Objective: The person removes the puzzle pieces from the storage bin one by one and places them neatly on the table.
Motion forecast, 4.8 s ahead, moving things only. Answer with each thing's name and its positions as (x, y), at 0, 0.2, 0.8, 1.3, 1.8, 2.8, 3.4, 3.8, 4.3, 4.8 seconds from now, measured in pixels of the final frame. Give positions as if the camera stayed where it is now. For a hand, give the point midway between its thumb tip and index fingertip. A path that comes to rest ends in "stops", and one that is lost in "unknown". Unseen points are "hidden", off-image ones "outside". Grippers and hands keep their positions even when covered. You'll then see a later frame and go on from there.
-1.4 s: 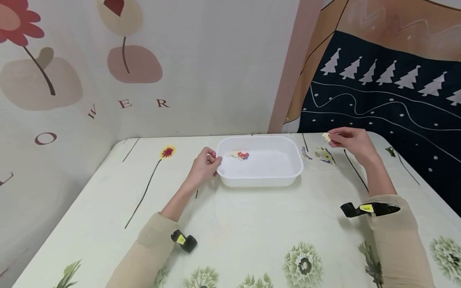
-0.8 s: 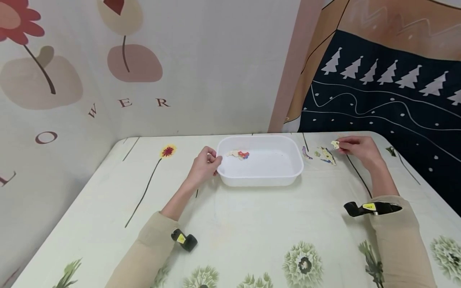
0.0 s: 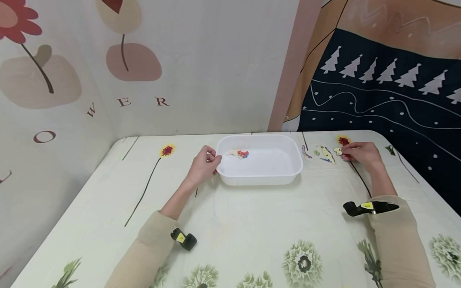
right hand: (338, 148) (338, 149) (337, 144) (330, 137) (320, 134) (285, 132) (258, 141) (244, 145) (236, 151) (236, 156)

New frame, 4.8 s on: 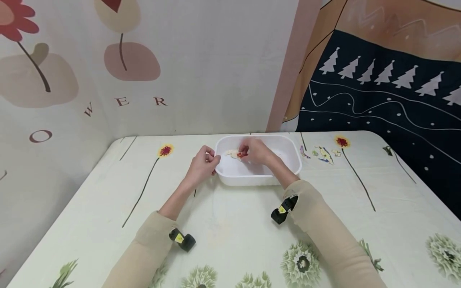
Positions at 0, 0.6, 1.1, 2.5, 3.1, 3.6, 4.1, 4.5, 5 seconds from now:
red and blue flower puzzle piece: (241, 154) (243, 157) (244, 158) (263, 143) (278, 135) (298, 131) (321, 131) (335, 138) (346, 147)
right hand: (235, 156) (236, 159) (234, 155) (260, 142) (276, 138) (297, 133) (319, 134) (333, 139) (346, 150)

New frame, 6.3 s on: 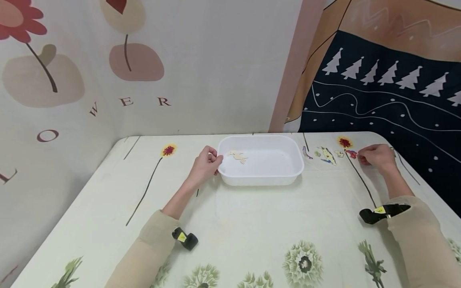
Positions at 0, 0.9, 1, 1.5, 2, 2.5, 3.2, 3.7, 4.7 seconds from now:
right hand: (356, 154) (335, 138) (330, 137) (305, 135) (279, 140) (252, 146) (237, 155) (236, 159) (237, 160)

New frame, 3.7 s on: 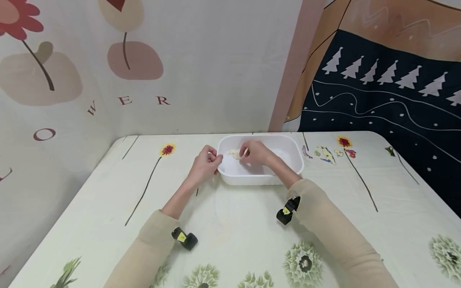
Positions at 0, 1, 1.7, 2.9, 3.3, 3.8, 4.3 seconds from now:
small pink flower puzzle piece: (243, 161) (244, 161) (249, 156) (278, 142) (296, 138) (320, 138) (344, 144)
right hand: (236, 159) (237, 159) (242, 153) (275, 141) (294, 137) (317, 138) (342, 144)

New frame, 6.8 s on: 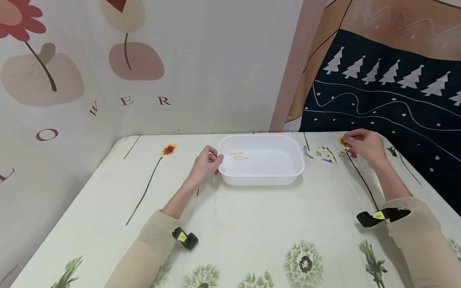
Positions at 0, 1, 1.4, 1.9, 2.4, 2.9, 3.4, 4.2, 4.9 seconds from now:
right hand: (340, 136) (288, 135) (266, 140) (245, 145) (232, 151) (232, 158) (234, 161) (229, 157) (234, 148)

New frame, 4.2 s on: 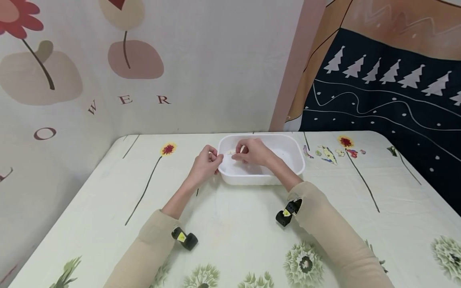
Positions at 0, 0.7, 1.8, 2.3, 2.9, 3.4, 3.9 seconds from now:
yellow flower puzzle piece with stem: (237, 156) (241, 149) (271, 141) (292, 140) (314, 148) (314, 166) (315, 170)
right hand: (229, 157) (234, 147) (267, 137) (289, 138) (311, 148) (312, 164) (312, 169)

